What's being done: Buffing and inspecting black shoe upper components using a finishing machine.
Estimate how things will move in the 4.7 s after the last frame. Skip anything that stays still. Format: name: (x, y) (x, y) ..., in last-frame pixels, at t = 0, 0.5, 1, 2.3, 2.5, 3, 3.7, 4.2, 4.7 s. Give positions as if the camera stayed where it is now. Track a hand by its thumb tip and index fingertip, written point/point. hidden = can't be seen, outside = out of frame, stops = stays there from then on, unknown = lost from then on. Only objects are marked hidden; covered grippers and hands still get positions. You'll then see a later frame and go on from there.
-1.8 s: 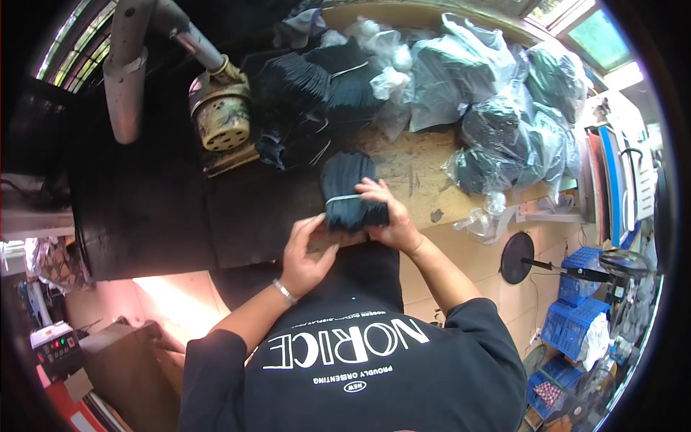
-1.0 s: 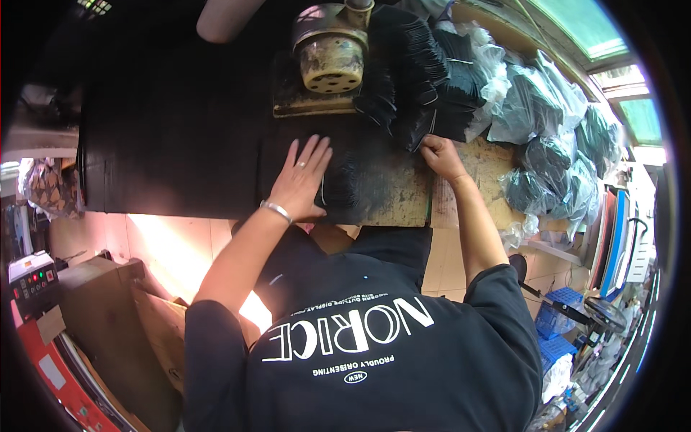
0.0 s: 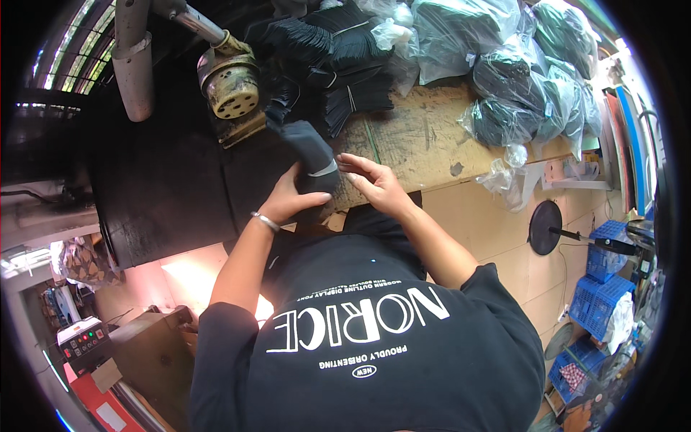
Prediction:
stack of black shoe upper pieces: (312, 160) (313, 182) (316, 181) (336, 178) (326, 184) (326, 197) (330, 196) (333, 197) (333, 191)
white rubber band: (323, 171) (311, 180) (326, 191) (393, 95) hidden hidden hidden hidden hidden
single black shoe upper piece: hidden hidden hidden hidden hidden hidden (360, 142) (336, 180) hidden
left hand: (327, 196)/(321, 161) (313, 207)/(341, 188) (321, 207)/(339, 189) (319, 188)/(335, 144) (315, 208)/(329, 155) (321, 204)/(332, 165) (321, 212)/(339, 173) (328, 212)/(330, 182) (329, 207)/(333, 176)
right hand: (351, 177)/(343, 155) (336, 180)/(331, 173) (350, 190)/(347, 190) (398, 90)/(398, 91) (426, 103)/(431, 86) (358, 175)/(344, 167) (393, 115)/(386, 106) (295, 162)/(285, 150) (331, 168)/(326, 152)

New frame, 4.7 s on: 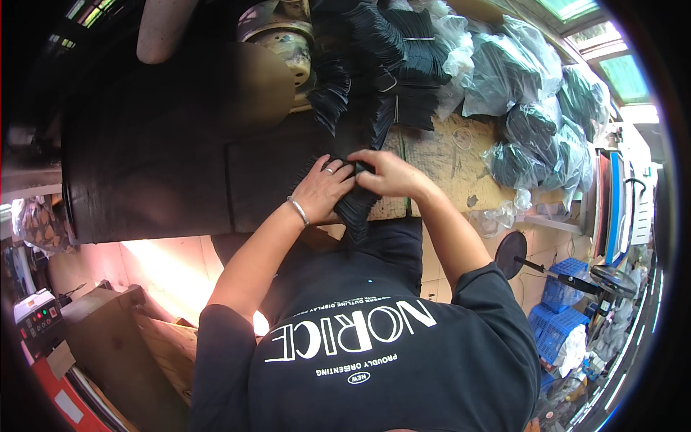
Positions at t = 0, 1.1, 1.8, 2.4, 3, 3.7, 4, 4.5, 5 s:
stack of black shoe upper pieces: (352, 200) (361, 193) (362, 192) (361, 193) (360, 193) (387, 149) (390, 131) (385, 142) (386, 149)
banded bundle of black shoe pieces: (399, 109) (399, 109) (415, 85) (422, 92) (422, 92) (422, 92) hidden hidden hidden
banded bundle of black shoe pieces: (329, 97) (329, 97) (329, 97) (323, 109) (512, 103) (454, 49) stops
left hand: (341, 215)/(353, 183) (354, 210)/(373, 167) (357, 208)/(364, 158) (356, 210)/(364, 161) (355, 214)/(365, 163) (375, 188)/(378, 117) (378, 171)/(374, 107) (379, 168)/(375, 126) (375, 170)/(380, 136)
right hand: (360, 177)/(353, 157) (399, 150)/(412, 120) (400, 110)/(406, 64) (329, 118)/(337, 72) (470, 107)/(482, 88) (431, 161)/(437, 135) (401, 169)/(413, 135) (385, 160)/(398, 131) (387, 167)/(402, 140)

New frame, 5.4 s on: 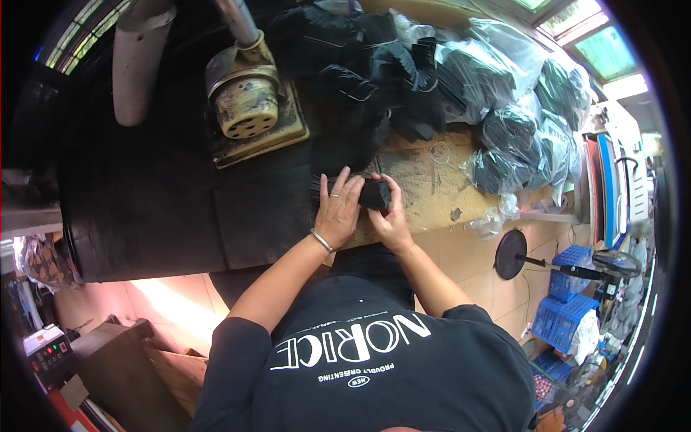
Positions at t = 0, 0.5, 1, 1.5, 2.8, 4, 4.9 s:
stack of black shoe upper pieces: (363, 193) (297, 198) (296, 198) (296, 204) (282, 211) (283, 202) (200, 212)
left hand: (356, 207)/(361, 180) (301, 218)/(286, 187) (308, 213)/(287, 185) (309, 220)/(291, 191) (282, 247)/(238, 196) (281, 220)/(274, 205) (204, 234)/(191, 224)
right hand: (369, 207)/(385, 171) (308, 217)/(303, 176) (248, 56)/(265, 17) (247, 26)/(258, 39) (316, 220)/(299, 198) (289, 224)/(279, 189) (308, 234)/(295, 203)

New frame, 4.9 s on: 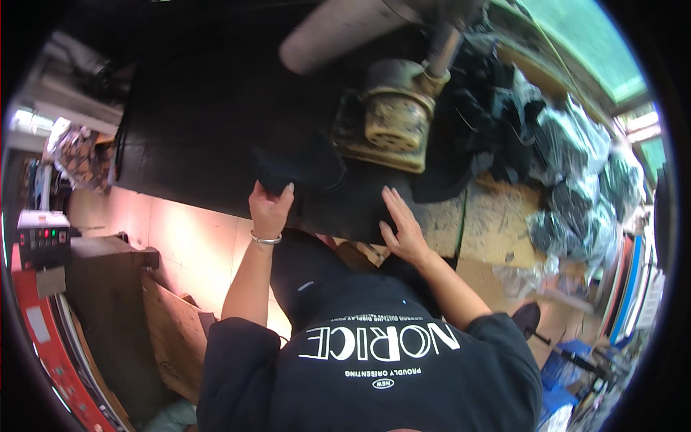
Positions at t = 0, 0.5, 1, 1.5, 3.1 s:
stack of black shoe upper pieces: (297, 164) (251, 84) (251, 66) (256, 73) (279, 101)
left hand: (292, 186)/(283, 172) (244, 106)/(234, 94) (250, 89)/(238, 76) (256, 99)/(244, 84) (274, 126)/(263, 104)
right hand: (385, 227)/(386, 194) (377, 227)/(372, 203) unknown

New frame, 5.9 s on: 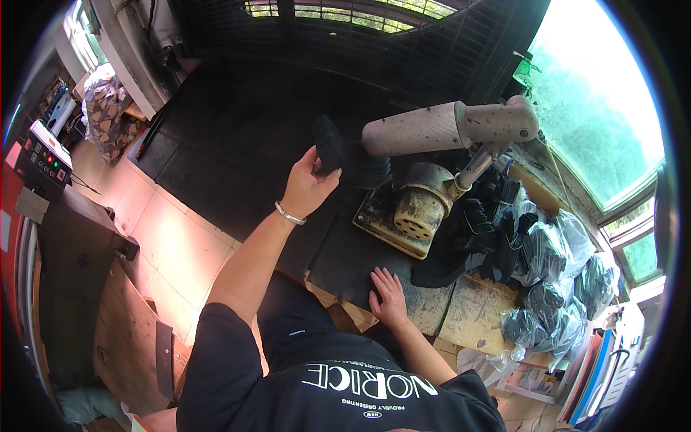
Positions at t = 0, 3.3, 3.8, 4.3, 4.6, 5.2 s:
stack of black shoe upper pieces: (350, 158) (349, 132) (356, 155) (348, 130) (348, 121) (361, 158)
left hand: (340, 172)/(336, 152) (350, 151)/(348, 133) (349, 168)/(347, 151) (348, 147)/(346, 132) (352, 146)/(348, 134) (354, 166)/(352, 149)

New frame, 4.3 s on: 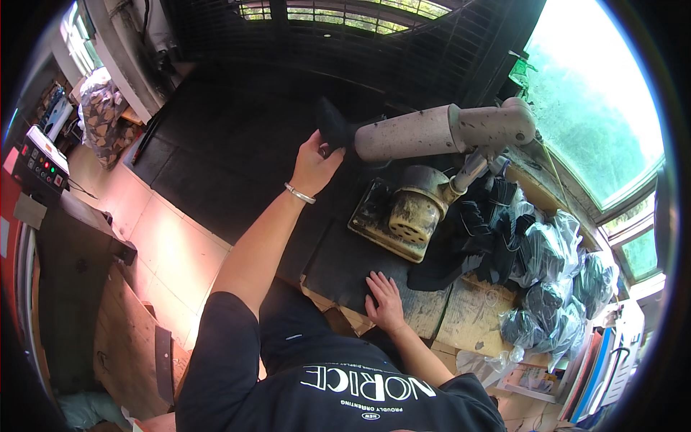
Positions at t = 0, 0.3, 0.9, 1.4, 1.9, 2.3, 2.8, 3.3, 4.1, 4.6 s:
stack of black shoe upper pieces: (341, 133) (342, 124) (354, 161) (355, 216) (353, 217) (357, 199) (363, 160) (369, 164) (371, 180) (371, 187)
left hand: (342, 151)/(339, 136) (345, 149)/(342, 137) (348, 170)/(346, 152) (332, 226)/(337, 213) (327, 229)/(337, 211) (351, 224)/(358, 205) (353, 169)/(356, 156) (362, 165)/(365, 150) (357, 188)/(364, 173) (353, 199)/(362, 183)
right hand: (369, 298)/(368, 279) (369, 298)/(369, 279) (369, 299)/(368, 279) (371, 263)/(384, 215) (379, 248)/(382, 213) (374, 224)/(386, 207) (377, 177)/(389, 170) (384, 177)/(395, 169) (378, 204)/(393, 193) (375, 215)/(390, 206)

